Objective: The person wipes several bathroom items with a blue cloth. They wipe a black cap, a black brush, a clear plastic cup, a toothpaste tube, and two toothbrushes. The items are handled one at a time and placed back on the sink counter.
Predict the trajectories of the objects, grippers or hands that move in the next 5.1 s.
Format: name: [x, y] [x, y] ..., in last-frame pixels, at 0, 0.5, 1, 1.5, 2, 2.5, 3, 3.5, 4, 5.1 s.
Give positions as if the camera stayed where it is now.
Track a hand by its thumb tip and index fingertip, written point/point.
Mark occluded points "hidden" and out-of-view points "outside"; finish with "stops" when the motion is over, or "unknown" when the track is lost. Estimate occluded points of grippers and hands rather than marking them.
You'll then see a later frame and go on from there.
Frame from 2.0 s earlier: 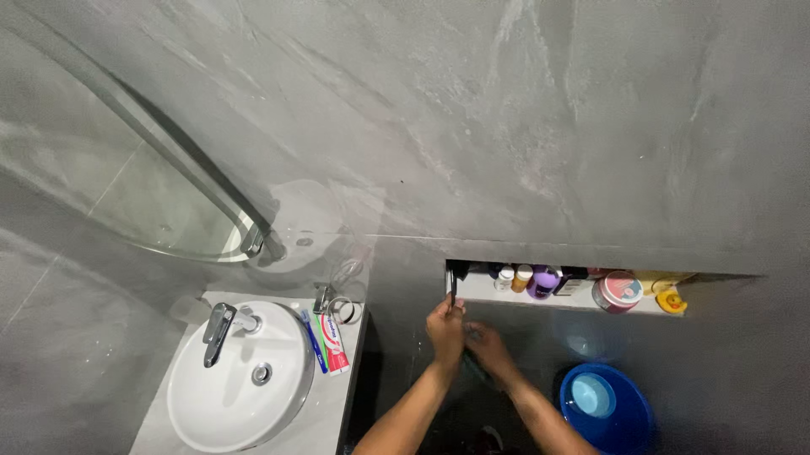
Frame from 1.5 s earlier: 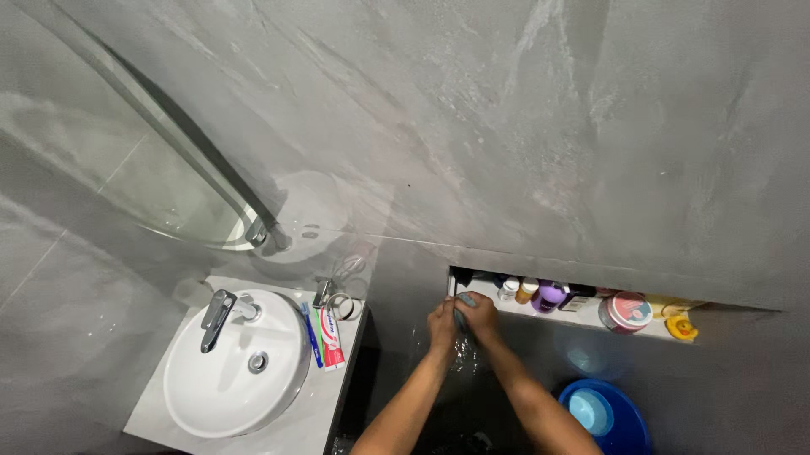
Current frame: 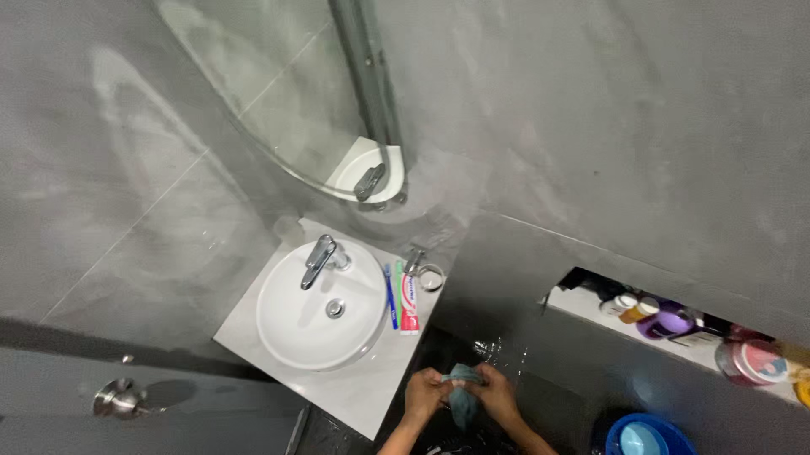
blue cloth: [462, 391] [395, 377] [391, 358] [370, 321] [329, 266] [355, 292] [360, 299] [344, 292] [345, 298] [429, 387]
clear plastic cup: [289, 230] [289, 230] [289, 230] [289, 230] [289, 230] [286, 237] [287, 243] [279, 271] [338, 309] [413, 375]
left hand: [456, 380]/[445, 385] [385, 382]/[388, 371] [394, 378]/[386, 360] [350, 325]/[353, 324] [298, 276]/[302, 272] [297, 242]/[292, 229] [296, 243]/[297, 242] [272, 283]/[286, 281] [319, 329]/[350, 312] [403, 417]/[414, 407]
right hand: [461, 382]/[467, 378] [400, 375]/[407, 358] [402, 350]/[398, 353] [388, 302]/[372, 308] [333, 277]/[334, 260] [353, 297]/[355, 279] [360, 308]/[364, 290] [349, 287]/[355, 273] [339, 309]/[350, 270] [426, 355]/[413, 334]

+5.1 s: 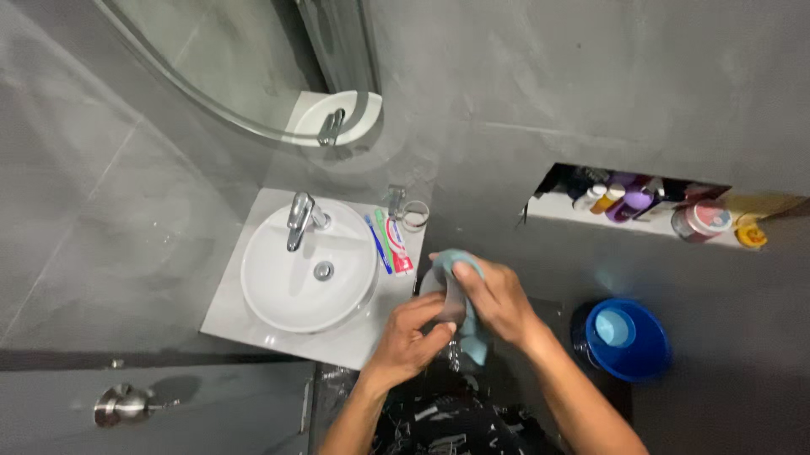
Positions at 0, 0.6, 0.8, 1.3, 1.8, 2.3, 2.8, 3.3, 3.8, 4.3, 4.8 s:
blue cloth: [466, 297] [376, 286] [388, 274] [369, 253] [371, 251] [409, 249] [381, 273] [426, 266] [471, 261] [531, 268] [536, 302]
clear plastic cup: [444, 293] [365, 271] [358, 271] [352, 244] [359, 249] [380, 248] [366, 263] [399, 272] [452, 296] [494, 269] [489, 305]
left hand: [447, 331]/[453, 320] [365, 296]/[379, 289] [344, 293]/[363, 281] [329, 274]/[351, 253] [341, 271]/[364, 257] [356, 272]/[380, 266] [347, 267]/[368, 272] [380, 265]/[396, 274] [456, 308]/[457, 293] [501, 290]/[488, 245] [493, 310]/[512, 306]
right hand: [457, 267]/[437, 255] [378, 297]/[371, 261] [395, 262]/[384, 242] [364, 251]/[388, 228] [364, 259]/[391, 223] [414, 266]/[406, 230] [374, 281]/[380, 250] [418, 272]/[421, 245] [473, 267]/[461, 253] [527, 288]/[527, 254] [547, 297]/[507, 265]

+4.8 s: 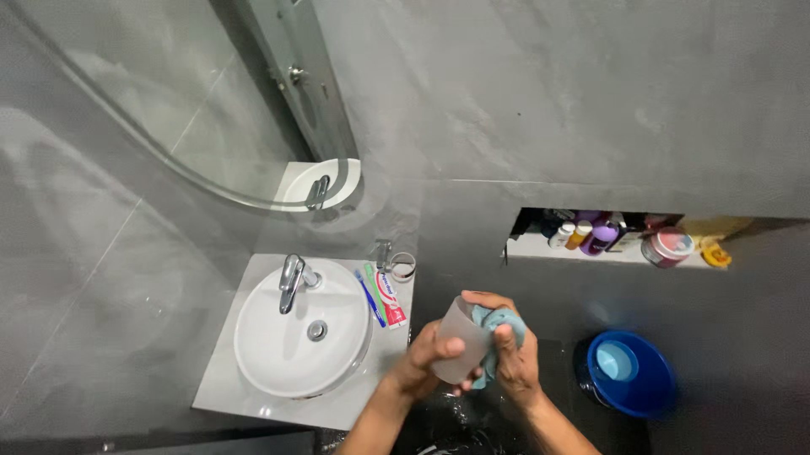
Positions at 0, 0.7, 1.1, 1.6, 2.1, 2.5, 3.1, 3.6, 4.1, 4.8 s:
blue cloth: [500, 332] [462, 366] [425, 279] [435, 301] [432, 306] [428, 309] [436, 338] [449, 357] [466, 343] [422, 305]
clear plastic cup: [461, 341] [422, 317] [403, 258] stops
red and white toothpaste tube: [389, 297] [389, 297] [389, 297] [389, 297] [389, 297] [389, 297] [372, 279] [377, 280] [389, 294] [415, 276]
left hand: [459, 344]/[482, 340] [438, 333]/[408, 301] [414, 273]/[391, 245] [401, 278]/[390, 260] [395, 286]/[383, 266] [396, 314]/[395, 302] [400, 300]/[387, 278] [394, 299]/[389, 279] [397, 323]/[385, 308] [398, 311]/[417, 290]
right hand: [507, 326]/[473, 301] [440, 326]/[432, 310] [420, 270]/[416, 254] [415, 273]/[415, 254] [421, 282]/[423, 261] [426, 286]/[422, 285] [431, 312]/[432, 321] [438, 331]/[438, 338] [457, 328]/[460, 319] [431, 324]/[424, 286]

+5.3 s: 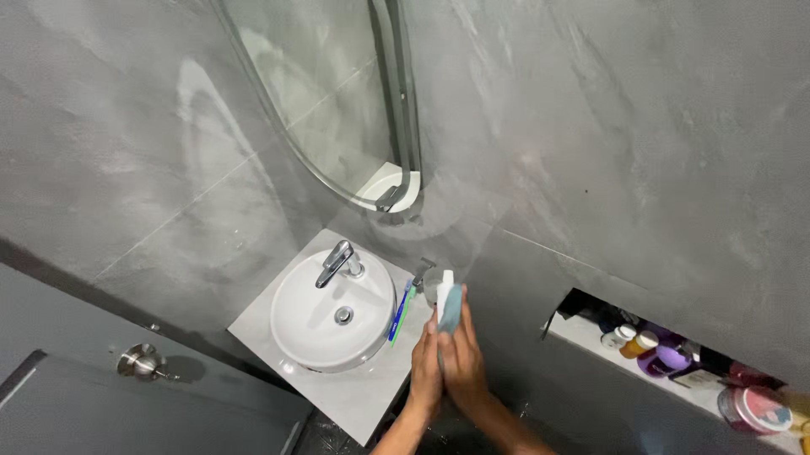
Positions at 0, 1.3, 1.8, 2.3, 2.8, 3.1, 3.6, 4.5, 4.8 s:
blue cloth: [451, 310] [493, 340] [473, 340] [462, 356] [464, 363] [499, 321] [471, 349] [460, 370] [462, 372]
red and white toothpaste tube: [443, 301] [585, 373] [521, 324] [486, 310] [468, 319] [471, 334] [464, 333] [486, 329] [492, 328]
left hand: [431, 324]/[444, 306] [471, 341]/[480, 323] [446, 316]/[466, 294] [423, 298]/[447, 276] [422, 294]/[441, 292] [430, 297]/[458, 281] [421, 307]/[456, 284] [408, 302]/[456, 279] [418, 300]/[468, 282]
right hand: [447, 332]/[457, 299] [495, 340]/[482, 315] [471, 361]/[478, 319] [463, 366]/[463, 328] [470, 368]/[463, 365] [510, 335]/[497, 318] [454, 404]/[452, 345] [442, 430]/[437, 388] [439, 425]/[437, 390]

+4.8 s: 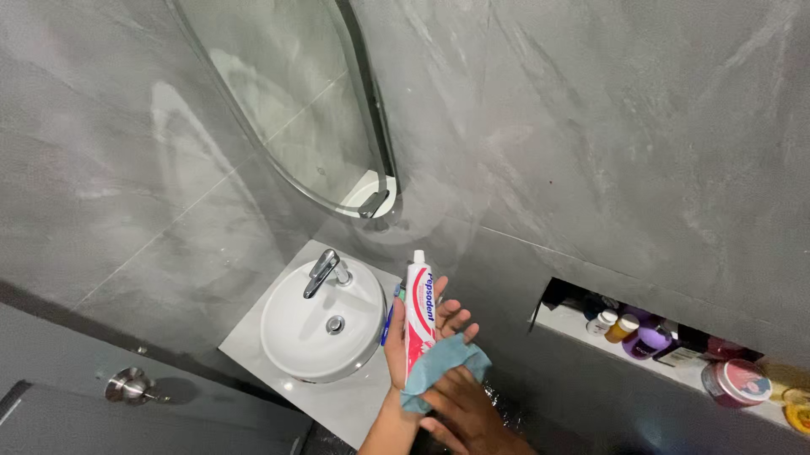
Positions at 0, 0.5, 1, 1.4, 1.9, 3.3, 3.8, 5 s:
blue cloth: [444, 368] [451, 370] [449, 371] [465, 383] [458, 353] [463, 299] [466, 342] [471, 348]
red and white toothpaste tube: [419, 316] [418, 321] [428, 325] [424, 330] [445, 324] [439, 340] [448, 351] [458, 352]
left hand: [394, 300]/[443, 279] [394, 302]/[443, 281] [405, 306]/[457, 287] [401, 307]/[445, 288] [416, 310]/[468, 294] [452, 341]/[430, 298] [458, 356]/[442, 305] [460, 368]/[457, 314]
right hand: [424, 422]/[419, 388] [430, 419]/[425, 388] [436, 427]/[428, 400] [483, 412]/[470, 392] [439, 395]/[437, 363] [449, 338]/[447, 313] [474, 329]/[470, 315] [489, 328]/[479, 317]

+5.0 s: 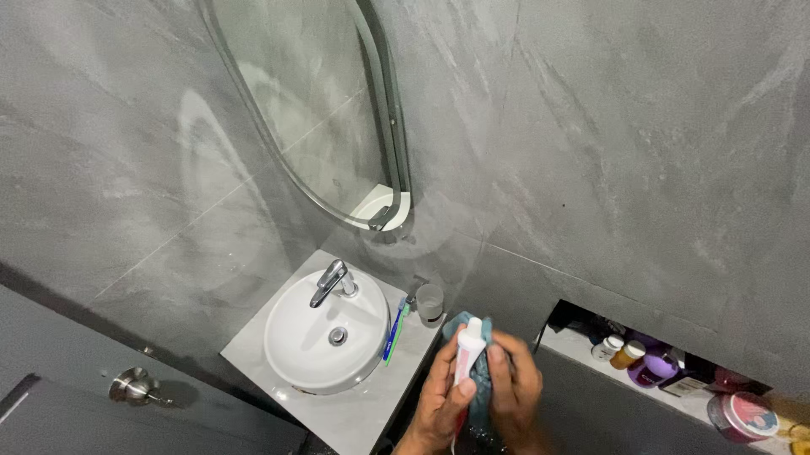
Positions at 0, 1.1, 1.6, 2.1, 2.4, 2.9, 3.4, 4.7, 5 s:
blue cloth: [478, 367] [495, 405] [471, 372] [467, 360] [462, 351] [462, 407] [486, 390] [471, 392] [464, 389]
red and white toothpaste tube: [466, 369] [470, 403] [456, 354] [451, 356] [450, 362] [446, 360] [464, 363] [438, 340] [428, 336]
left hand: [468, 385]/[465, 332] [465, 371]/[493, 372] [447, 338]/[464, 344] [439, 334]/[463, 343] [440, 344]/[464, 343] [454, 340]/[458, 345] [470, 365]/[471, 328] [417, 322]/[435, 301] [405, 317]/[420, 295]
right hand: [498, 347]/[488, 336] [508, 350]/[475, 345] [478, 382]/[472, 347] [466, 390]/[468, 351] [466, 380]/[467, 345] [462, 431]/[465, 407] [477, 402]/[484, 375] [454, 416]/[448, 386] [460, 420]/[456, 394]

